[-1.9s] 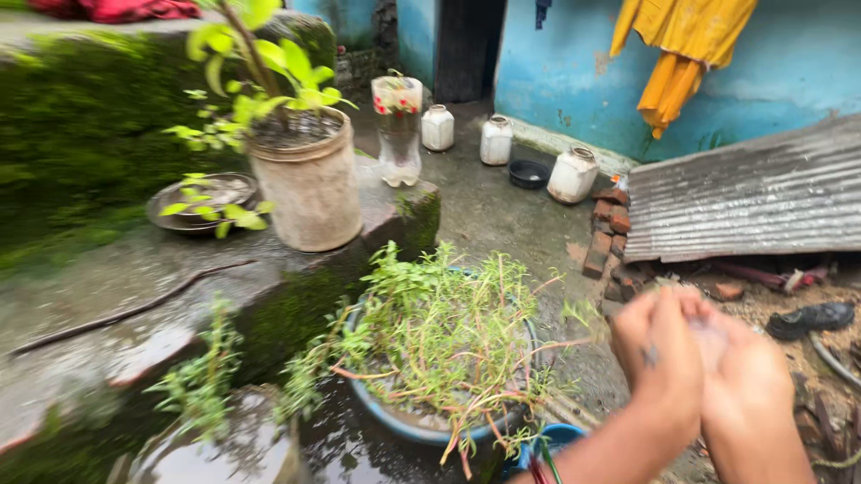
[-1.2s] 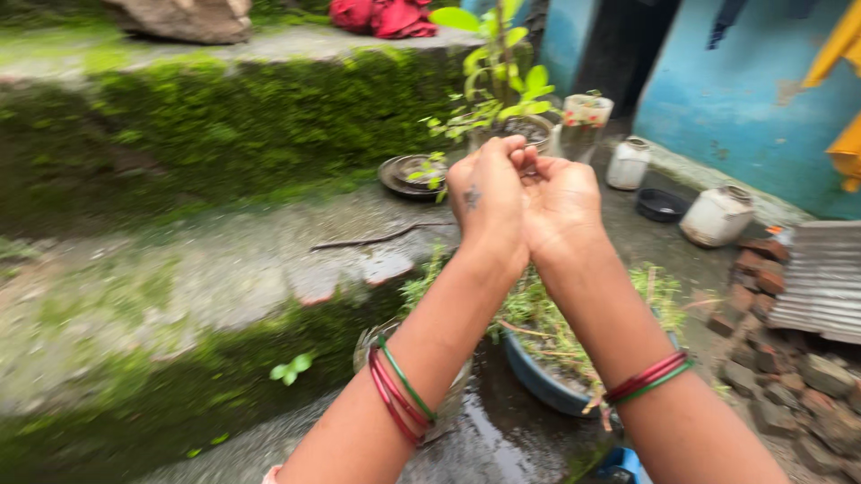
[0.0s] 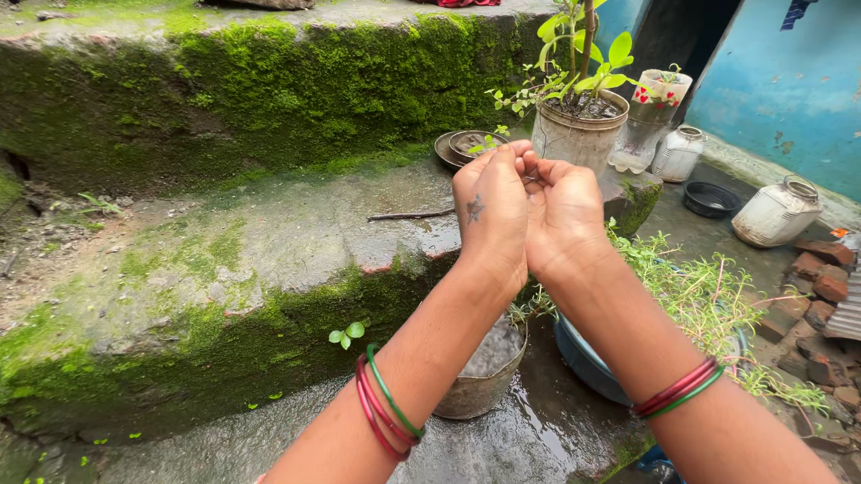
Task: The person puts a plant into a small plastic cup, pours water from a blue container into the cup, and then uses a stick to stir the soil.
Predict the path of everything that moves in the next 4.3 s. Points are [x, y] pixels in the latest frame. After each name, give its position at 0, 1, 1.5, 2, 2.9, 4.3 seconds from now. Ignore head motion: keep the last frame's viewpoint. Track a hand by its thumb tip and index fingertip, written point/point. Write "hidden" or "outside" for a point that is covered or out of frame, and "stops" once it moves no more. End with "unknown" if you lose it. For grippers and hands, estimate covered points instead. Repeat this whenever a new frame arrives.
dirty worn plastic pot with a plant: [484, 370] [484, 370] [484, 370] [484, 370] [476, 362] [502, 323]
left hand: [512, 149]/[533, 151] [503, 172]/[516, 182] [478, 268]/[459, 267] [420, 315]/[411, 291] [411, 324]/[409, 335] [439, 270]/[428, 283]
right hand: [541, 161]/[529, 155] [499, 184]/[482, 176] [508, 243]/[500, 242] [554, 256]/[540, 262] [516, 303]/[513, 305] [565, 245]/[566, 257]

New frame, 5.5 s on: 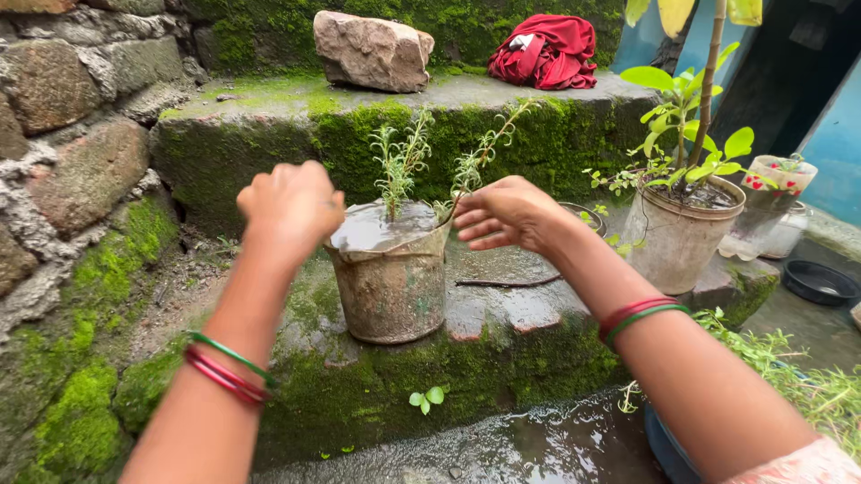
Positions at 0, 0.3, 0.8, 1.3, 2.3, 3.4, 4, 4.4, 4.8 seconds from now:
thin brown stick: [511, 284] [511, 284] hidden hidden hidden [515, 291] [533, 280] [741, 262] outside
left hand: [341, 199]/[316, 202] [550, 150]/[524, 141] outside outside outside [488, 293]/[486, 285] [525, 288]/[526, 283] [735, 299]/[725, 294] outside
right hand: [464, 201]/[460, 213] [590, 192]/[581, 184] outside outside outside [581, 314]/[573, 281] [635, 319]/[625, 281] outside outside

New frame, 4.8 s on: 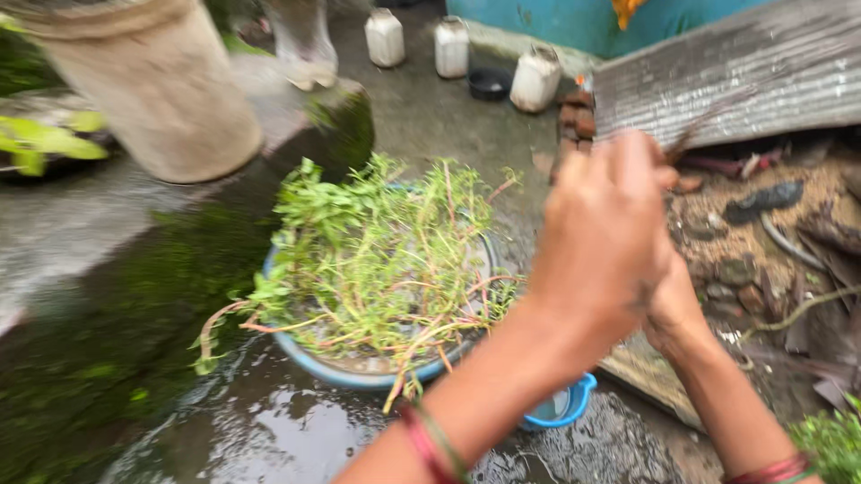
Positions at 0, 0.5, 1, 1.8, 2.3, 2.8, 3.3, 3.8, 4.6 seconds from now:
thin brown stick: [683, 137] [576, 295] [543, 344] [529, 353] [527, 340] [540, 340] [555, 340] [518, 324] [537, 318]
left hand: [660, 186]/[648, 171] [563, 347]/[548, 334] [543, 367]/[520, 359] [533, 355]/[532, 355] [536, 355]/[545, 357] [533, 347]/[537, 355] [539, 351]/[538, 351] [527, 323]/[535, 324] [537, 333]/[535, 330]
right hand: [624, 243]/[625, 215] [585, 329]/[569, 325] [536, 353]/[522, 354] [544, 354]/[530, 351] [550, 360]/[529, 356] [533, 354]/[523, 353] [532, 353]/[517, 352] [563, 331]/[543, 320] [556, 313]/[537, 310]

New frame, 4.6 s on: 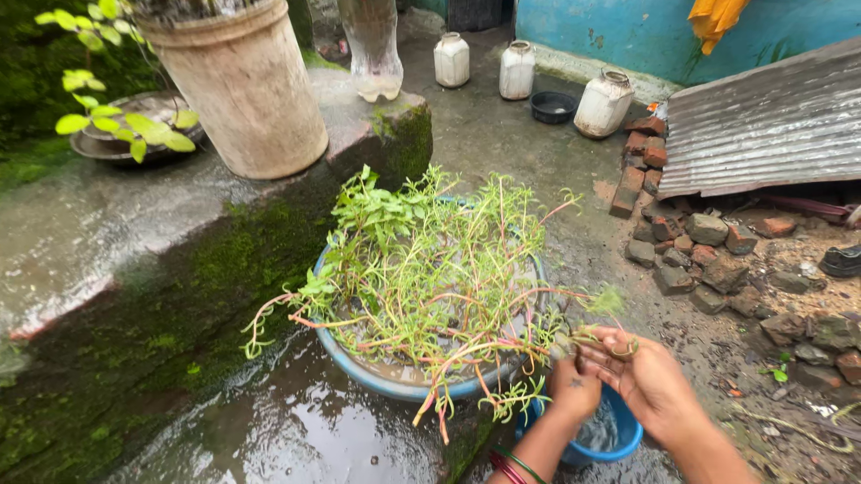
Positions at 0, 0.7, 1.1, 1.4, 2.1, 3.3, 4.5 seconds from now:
thin brown stick: [592, 344] [587, 356] [622, 371] [658, 326] [612, 383] [757, 274] outside
left hand: [591, 360]/[588, 357] [587, 381]/[578, 370] [595, 375]/[594, 367] [595, 420]/[588, 405] [582, 435]/[579, 407] [708, 393]/[680, 385] [349, 23]/outside
right hand: [614, 340]/[593, 335] [600, 377]/[581, 366] [602, 368]/[594, 354] [663, 335]/[658, 319] [600, 394]/[598, 386] [741, 285]/[740, 278] outside

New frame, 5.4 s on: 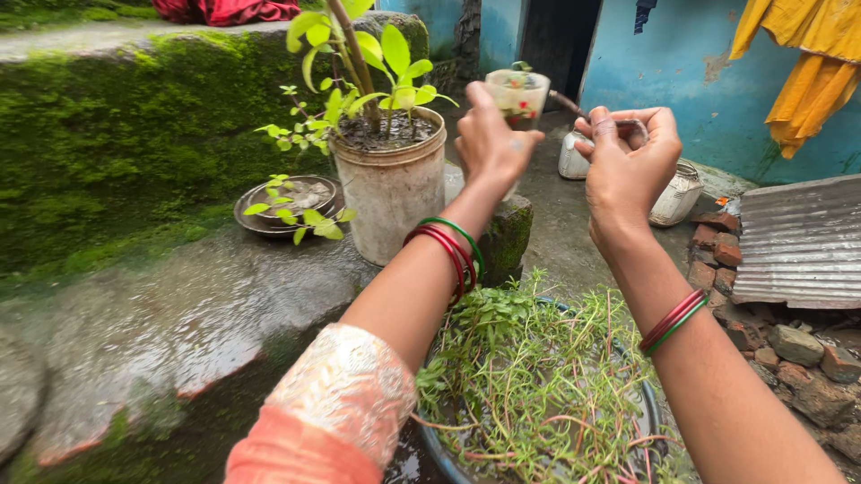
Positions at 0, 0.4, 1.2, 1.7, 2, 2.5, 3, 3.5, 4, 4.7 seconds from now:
thin brown stick: [592, 120] [619, 109] [421, 440] [384, 473] [398, 439] [390, 439] [369, 470] [387, 482] [379, 461] [281, 456]
small plastic cup with red hearts and a seedling: [517, 101] [537, 110] [339, 429] outside outside [238, 473] outside outside outside outside
clear cut plastic bottle bottom: [511, 175] [528, 213] outside outside outside stops
left hand: [540, 133]/[490, 100] [562, 157]/[503, 112] outside/[290, 402] outside/[282, 476] outside/[262, 468] outside/[204, 449] outside/[250, 476] outside/[241, 456] outside outside/[270, 456]
right hand: [599, 110]/[614, 121] [594, 94]/[611, 107] [385, 447]/[400, 437] outside [374, 467]/[381, 460] [373, 457]/[377, 444] outside outside [370, 474]/[351, 452] [279, 480]/[255, 476]

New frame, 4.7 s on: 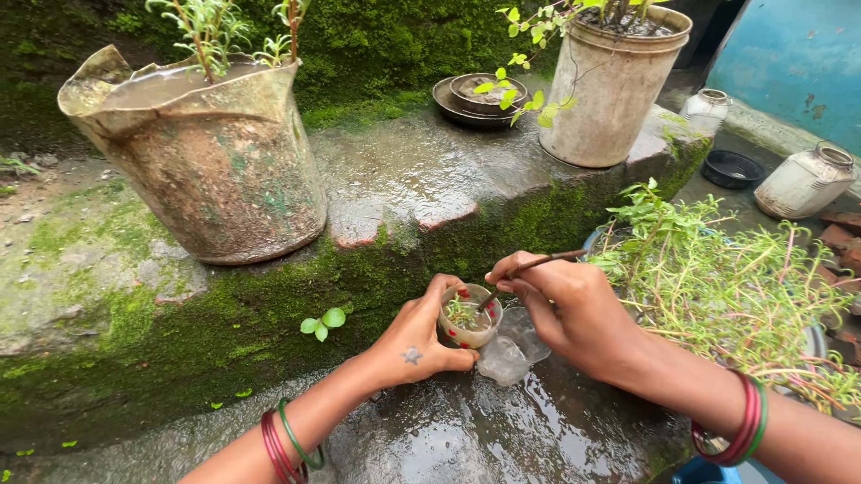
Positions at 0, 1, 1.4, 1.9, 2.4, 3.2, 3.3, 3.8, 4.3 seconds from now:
thin brown stick: [522, 268] [512, 256] [511, 242] [512, 249] [517, 253] [525, 249] [519, 256] [528, 269] [533, 272]
left hand: [471, 360]/[464, 288] [470, 364]/[465, 289] [469, 368]/[467, 295] [469, 365]/[468, 294] [481, 361]/[478, 293] [479, 361]/[473, 290] [476, 363]/[470, 289] [473, 369]/[468, 292] [471, 372]/[480, 303]
right hand: [516, 285]/[501, 277] [511, 281]/[489, 269] [508, 263]/[494, 256] [512, 274]/[490, 263] [522, 277]/[509, 267] [525, 277]/[516, 269] [521, 278]/[511, 270] [518, 288]/[512, 289] [526, 294]/[518, 294]

